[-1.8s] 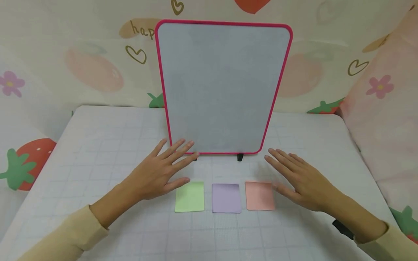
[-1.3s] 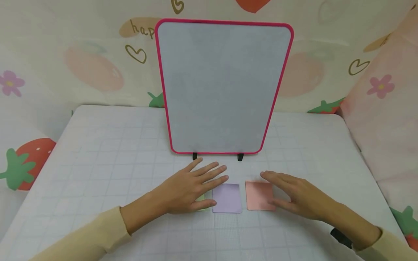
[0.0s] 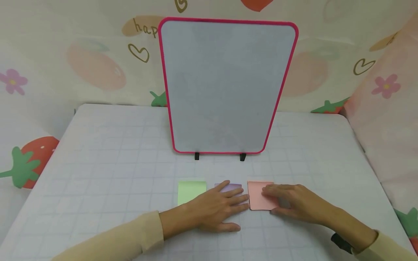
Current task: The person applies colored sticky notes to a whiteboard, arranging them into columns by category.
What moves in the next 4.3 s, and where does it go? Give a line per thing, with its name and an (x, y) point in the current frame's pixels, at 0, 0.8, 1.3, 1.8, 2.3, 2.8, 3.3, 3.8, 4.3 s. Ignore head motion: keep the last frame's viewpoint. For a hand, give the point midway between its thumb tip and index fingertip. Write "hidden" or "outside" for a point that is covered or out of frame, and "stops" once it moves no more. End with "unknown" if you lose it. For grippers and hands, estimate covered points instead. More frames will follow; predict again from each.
pink sticky note: (262, 196) (262, 196) (262, 196) (262, 194) (262, 192) (262, 191) (262, 189) (262, 187) (261, 185)
right hand: (261, 198) (261, 198) (262, 197) (264, 196) (265, 195) (265, 194) (265, 190) (266, 187) (267, 183)

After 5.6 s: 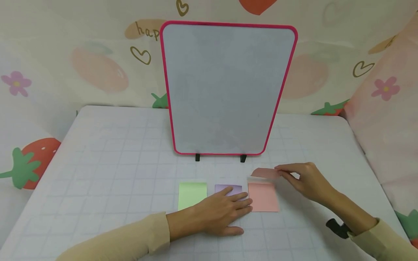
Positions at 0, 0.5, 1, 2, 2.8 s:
pink sticky note: (265, 174) (264, 168) (264, 129) (264, 85) (266, 66)
right hand: (271, 170) (268, 164) (272, 134) (269, 95) (271, 78)

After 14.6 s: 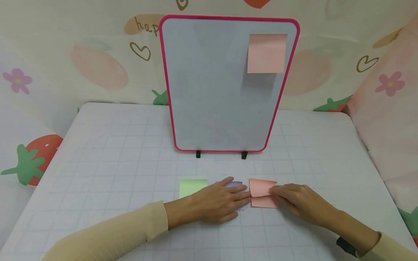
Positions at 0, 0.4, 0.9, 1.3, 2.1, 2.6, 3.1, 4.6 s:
pink sticky note: (263, 188) (263, 188) (262, 186) (263, 183) (264, 179) (265, 177) (267, 171) (259, 106)
right hand: (267, 191) (267, 191) (267, 189) (269, 182) (270, 177) (270, 172) (272, 166) (265, 114)

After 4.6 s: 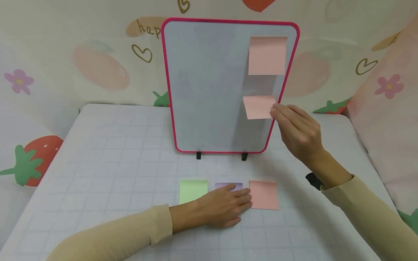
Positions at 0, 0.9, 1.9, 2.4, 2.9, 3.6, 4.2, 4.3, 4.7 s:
pink sticky note: (260, 107) (259, 95) stops
left hand: (241, 206) (241, 206) (238, 192) (238, 102) (235, 100) stops
right hand: (266, 115) (264, 105) (262, 107) (262, 107) (264, 107) (245, 106) (252, 101) (255, 101) (262, 102)

